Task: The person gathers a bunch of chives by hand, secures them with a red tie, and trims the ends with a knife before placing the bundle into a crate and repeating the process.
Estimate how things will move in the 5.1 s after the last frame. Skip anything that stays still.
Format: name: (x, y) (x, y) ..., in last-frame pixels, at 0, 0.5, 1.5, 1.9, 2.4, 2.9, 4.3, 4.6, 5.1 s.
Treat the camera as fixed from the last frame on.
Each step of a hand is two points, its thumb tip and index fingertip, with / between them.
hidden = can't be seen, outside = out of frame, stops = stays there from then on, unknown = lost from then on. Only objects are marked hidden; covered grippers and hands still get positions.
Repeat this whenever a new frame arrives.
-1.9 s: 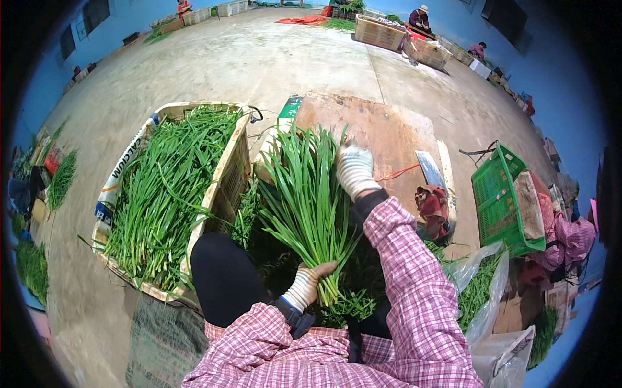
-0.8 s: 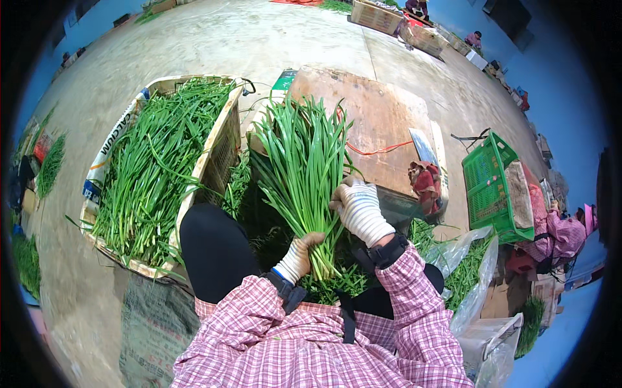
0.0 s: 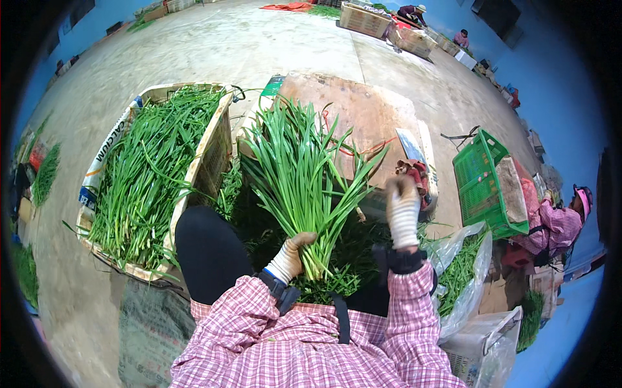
bunch of green chives: (305, 189) (307, 193) (214, 131) (197, 55) (287, 162) (284, 166) (282, 179) (271, 176) (270, 185)
single chive stalk: hidden hidden (338, 164) (298, 235) (317, 193) hidden hidden hidden hidden
left hand: (309, 235)/(317, 231) (305, 238)/(323, 231) (198, 148)/(216, 137) (175, 65)/(219, 35) (299, 179)/(313, 177) (306, 194)/(313, 189) (321, 222)/(315, 213) (315, 215)/(321, 198) (300, 217)/(308, 208)
right hand: (390, 180)/(392, 177) (351, 207)/(352, 199) (351, 217)/(348, 215) (338, 255)/(337, 253) (336, 217)/(334, 207) (339, 244)/(341, 241) (327, 238)/(329, 219) (332, 226)/(334, 202) (310, 248)/(319, 211)

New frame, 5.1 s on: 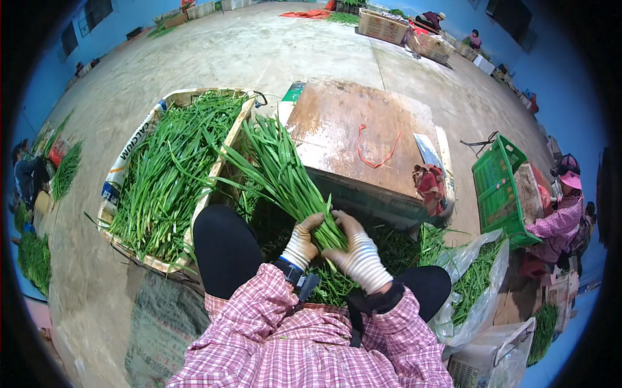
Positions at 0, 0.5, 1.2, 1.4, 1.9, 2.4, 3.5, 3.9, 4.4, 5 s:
bunch of green chives: (292, 184) (300, 178) (353, 73) (281, 74) (262, 138) (254, 146) (449, 121) (508, 170) (516, 138) (394, 50)
left hand: (320, 216)/(329, 208) (326, 206)/(332, 195) (342, 151)/(329, 129) (295, 134)/(305, 129) (314, 165)/(317, 159) (298, 154)/(301, 154) (357, 144)/(338, 126) (352, 139)/(367, 133) (341, 146)/(360, 143) (321, 141)/(330, 138)
right hand: (328, 247)/(338, 211) (362, 211)/(368, 200) (321, 132)/(320, 117) (289, 142)/(301, 109) (324, 211)/(337, 165) (357, 198)/(352, 182) (433, 189)/(430, 183) (496, 200)/(490, 190) (511, 156)/(504, 156) (388, 75)/(383, 78)

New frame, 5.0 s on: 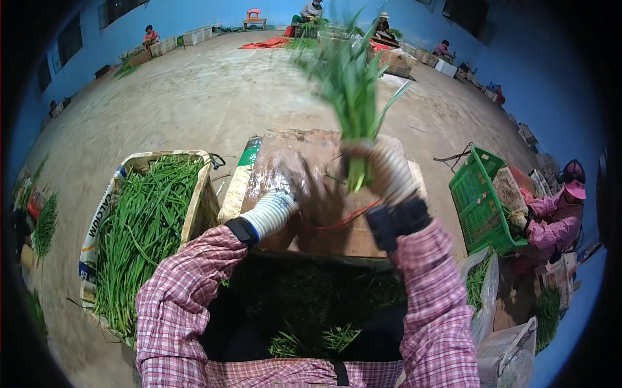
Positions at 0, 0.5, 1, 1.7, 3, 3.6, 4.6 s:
bunch of green chives: (354, 102) (319, 179) (293, 197) (296, 182) (375, 90) (313, 193) (311, 193)
red string tie: (335, 226) (367, 221) (367, 221) (367, 221) (337, 224) (348, 206) (348, 206)
left hand: (284, 210)/(292, 205) (345, 212)/(355, 223) (310, 207)/(320, 203) (326, 187)/(331, 187) (298, 215)/(299, 214) (278, 211)/(282, 202) (308, 218)/(289, 204)
right hand: (349, 142)/(343, 145) (339, 238)/(351, 214) (362, 250)/(365, 228) (404, 231)/(409, 214) (367, 122)/(360, 122) (343, 230)/(347, 226) (324, 235)/(334, 231)

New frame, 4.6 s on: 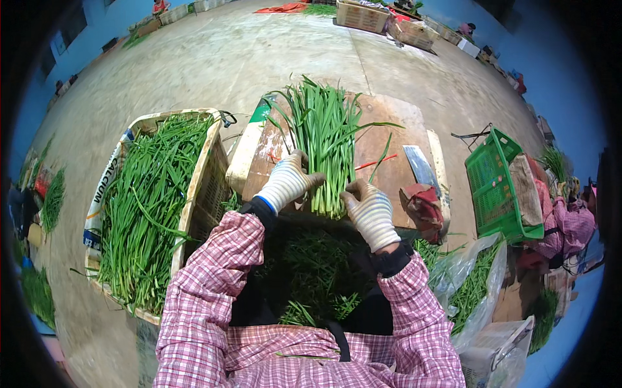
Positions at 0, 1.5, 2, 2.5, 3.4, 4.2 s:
left hand: (322, 176)/(302, 161) (315, 173)/(305, 162) (316, 175)/(303, 166) (310, 177)/(303, 169) (331, 168)/(322, 154) (318, 164)/(312, 157)
right hand: (338, 195)/(349, 191) (324, 209)/(330, 207) (351, 199)/(352, 197) (329, 173)/(327, 160) (345, 153)/(352, 152) (331, 213)/(340, 208)

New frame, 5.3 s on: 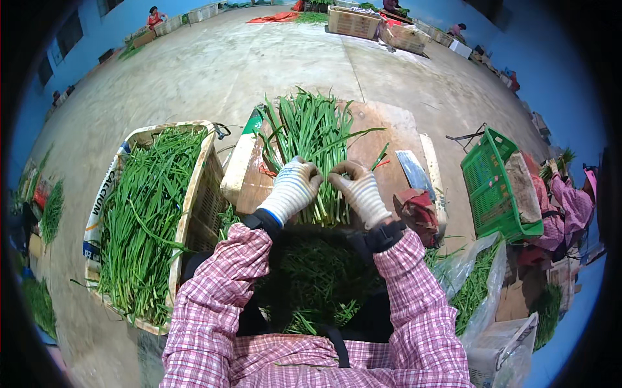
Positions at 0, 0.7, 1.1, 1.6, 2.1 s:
left hand: (321, 178)/(314, 173) (344, 187)/(354, 175) (344, 196)/(345, 187) (286, 164)/(281, 157) (316, 167)/(310, 157)
right hand: (328, 175)/(333, 173) (354, 191)/(358, 188) (374, 210)/(371, 212) (346, 195)/(366, 179) (345, 191)/(352, 171)

